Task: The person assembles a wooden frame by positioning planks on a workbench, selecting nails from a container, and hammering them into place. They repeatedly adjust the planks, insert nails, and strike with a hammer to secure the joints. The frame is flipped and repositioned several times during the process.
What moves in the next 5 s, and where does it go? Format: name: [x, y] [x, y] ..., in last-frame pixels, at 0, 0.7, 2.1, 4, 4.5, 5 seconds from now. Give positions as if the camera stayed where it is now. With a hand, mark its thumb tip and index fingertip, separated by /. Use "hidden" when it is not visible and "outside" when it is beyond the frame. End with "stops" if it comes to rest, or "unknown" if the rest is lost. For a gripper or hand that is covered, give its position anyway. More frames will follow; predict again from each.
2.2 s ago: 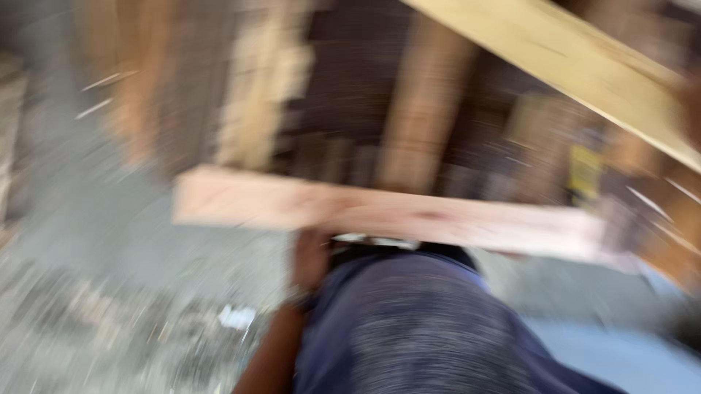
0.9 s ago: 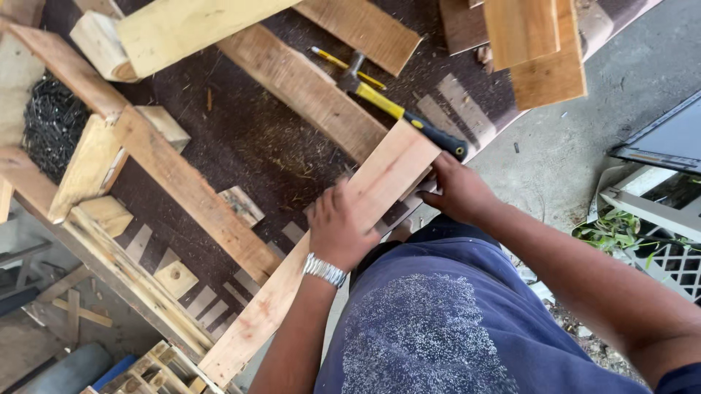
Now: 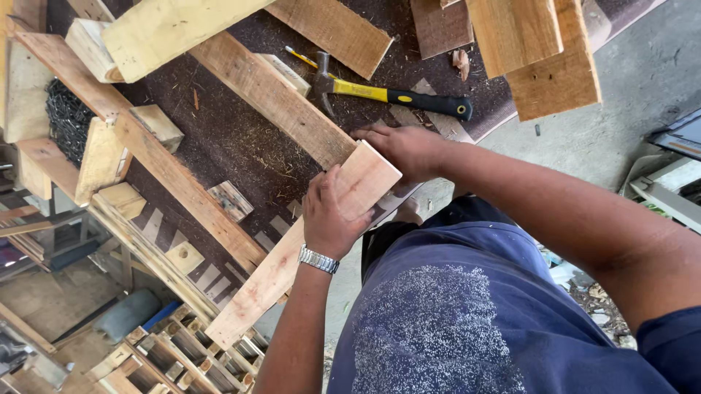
long pinkish wooden plank: [298, 247] [311, 246] [312, 249] [315, 241] stops
handful of dark nails: hidden hidden hidden [54, 140] [36, 138] [8, 146]
brown wooden runner with blocks: [268, 96] [289, 95] [293, 84] stops
left hand: [371, 213]/[334, 166] [395, 215]/[351, 173] [401, 214]/[357, 168] [31, 139]/[28, 130] [15, 132]/[15, 127] outside
right hand: [393, 195]/[354, 135] [415, 197]/[382, 134] [434, 146]/[395, 119] unknown

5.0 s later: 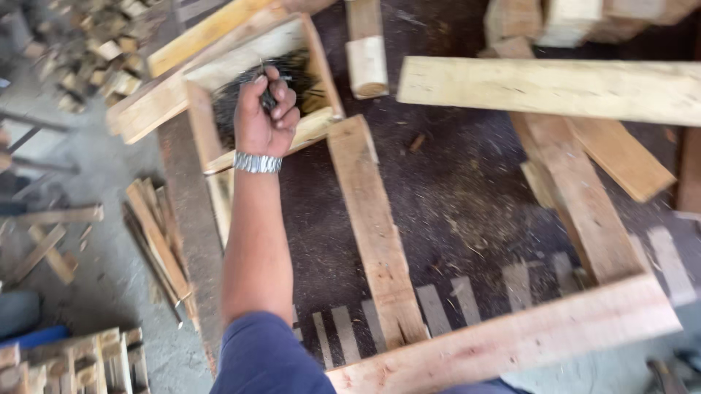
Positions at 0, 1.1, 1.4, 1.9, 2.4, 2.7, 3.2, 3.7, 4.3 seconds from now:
long pinkish wooden plank: [504, 346] [501, 350] [507, 345] [511, 340] [524, 348] [520, 345] [520, 366] [520, 366] [540, 371]
claw hammer with yellow and black handle: hidden [658, 393] outside outside [693, 391] outside outside outside outside
handful of dark nails: [268, 96] [630, 296] [622, 290] [621, 294] [637, 304] [630, 303] [635, 314] [615, 337] [635, 326]
left hand: [258, 83]/[269, 81] [638, 303]/[637, 298] [631, 295]/[627, 291] [632, 299]/[625, 295] [650, 310]/[644, 297] [646, 310]/[638, 303] [642, 299]/[634, 300] [633, 323]/[623, 320] [658, 327]/[665, 320]
right hand: [625, 371]/[635, 379] outside outside outside outside outside outside outside outside

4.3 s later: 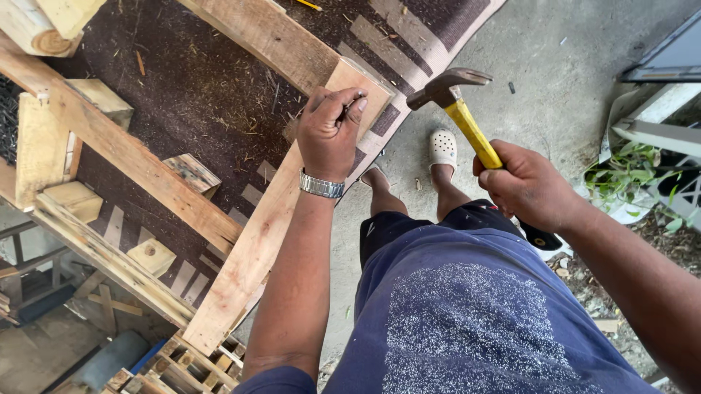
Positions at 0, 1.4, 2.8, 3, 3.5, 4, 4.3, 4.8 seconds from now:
long pinkish wooden plank: [283, 208] [275, 221] [272, 234] [271, 233] [277, 229] [278, 229] [279, 225] [282, 205]
claw hammer with yellow and black handle: [480, 142] [470, 129] [587, 191] [444, 105] [574, 162] [425, 114] [441, 113] [445, 111]
handful of dark nails: [341, 115] [312, 109] [307, 98] [303, 99] [296, 99] [295, 98] [292, 93] [289, 177]
left hand: [364, 101]/[361, 91] [319, 91]/[316, 70] [307, 87]/[308, 84] [307, 90]/[306, 84] [298, 88]/[305, 89] [299, 92]/[301, 89] [291, 87]/[294, 83] [267, 151]/[274, 153]
right hand: [483, 174]/[479, 175] [484, 165]/[491, 151] [537, 155]/[518, 143] [484, 133]/[500, 137] [462, 137]/[472, 128] [459, 138]/[479, 136] [472, 138]/[490, 132] [468, 130]/[476, 133]

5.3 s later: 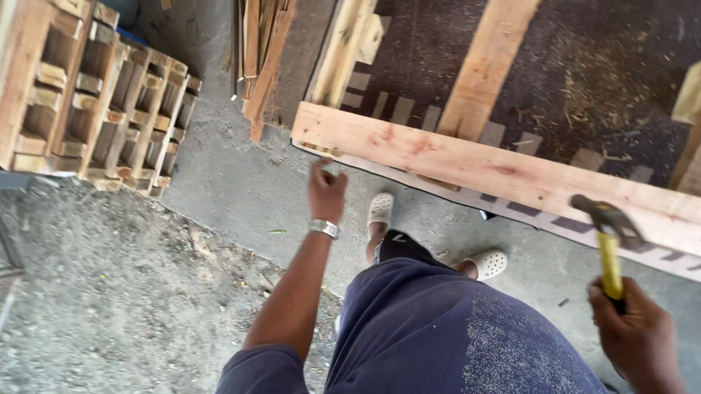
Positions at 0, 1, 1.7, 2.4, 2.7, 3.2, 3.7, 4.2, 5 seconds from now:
long pinkish wooden plank: [504, 175] [504, 175] [504, 175] [492, 159] [489, 165] [481, 161] [473, 160] [465, 163] [443, 168]
claw hammer with yellow and black handle: [611, 268] [402, 45] stops
handful of dark nails: hidden hidden hidden hidden hidden hidden hidden [282, 188] [281, 123]
pale yellow wooden runner with blocks: [343, 44] [350, 69] [330, 74] [337, 74] [342, 76] [347, 78] [350, 78] [350, 64] [350, 64]
left hand: [349, 173]/[335, 160] [324, 160]/[302, 122] [317, 157]/[301, 124] [308, 150]/[303, 127] [310, 151]/[304, 128] [310, 152]/[305, 129] [304, 154]/[300, 131] [285, 181]/[291, 180] [286, 119]/[294, 123]
right hand: [590, 289]/[594, 288] [340, 53]/[375, 32] [330, 102]/[337, 59] [327, 155]/[322, 105] [329, 154]/[323, 106] [331, 155]/[324, 107] [330, 159]/[325, 107] [325, 165]/[325, 107] [305, 155]/[312, 100]

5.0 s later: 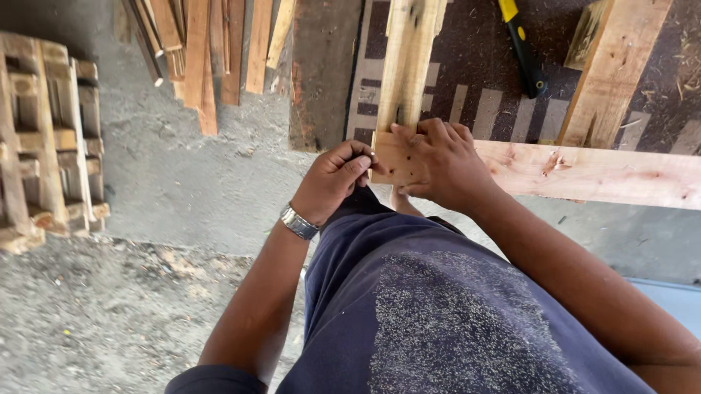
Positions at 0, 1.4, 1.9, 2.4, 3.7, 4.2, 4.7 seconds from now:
long pinkish wooden plank: [559, 172] [419, 173] stops
claw hammer with yellow and black handle: [515, 27] hidden [494, 154] [360, 279] [374, 230] [378, 227] [387, 261]
pale yellow wooden runner with blocks: [411, 49] [411, 49] [411, 49] [411, 49] [411, 49] [402, 4] outside
single dark nail: [372, 160] hidden hidden [395, 189] [398, 184] stops
left hand: [368, 161]/[376, 161] [401, 183]/[409, 172] [401, 181]/[405, 178] [393, 186]/[398, 189] [397, 172]/[407, 171] [385, 159]/[379, 121] [373, 165]/[388, 132]

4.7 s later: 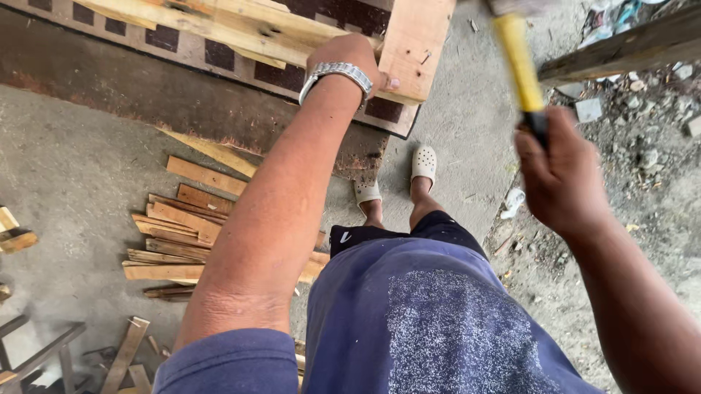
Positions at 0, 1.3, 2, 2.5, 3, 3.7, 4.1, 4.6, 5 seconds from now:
long pinkish wooden plank: [418, 38] [418, 38] [418, 38] [418, 38] [418, 38] [418, 38] [418, 38] outside outside
claw hammer with yellow and black handle: [522, 74] [558, 76] [478, 100] [477, 101] [514, 173] outside outside outside outside
handful of dark nails: hidden hidden hidden hidden [352, 77] [348, 42] hidden hidden hidden
pale yellow wooden runner with blocks: [230, 22] [210, 15] [207, 10] [212, 17] stops
left hand: [398, 87]/[366, 68] [394, 87]/[372, 63] [392, 83]/[366, 69] [393, 87]/[360, 76] [385, 86]/[351, 84] [337, 23]/[340, 12] outside outside outside
right hand: [527, 142]/[531, 141] [551, 141]/[550, 149] [503, 154]/[511, 161] [502, 141]/[515, 145] [527, 194]/[535, 200] outside outside outside outside

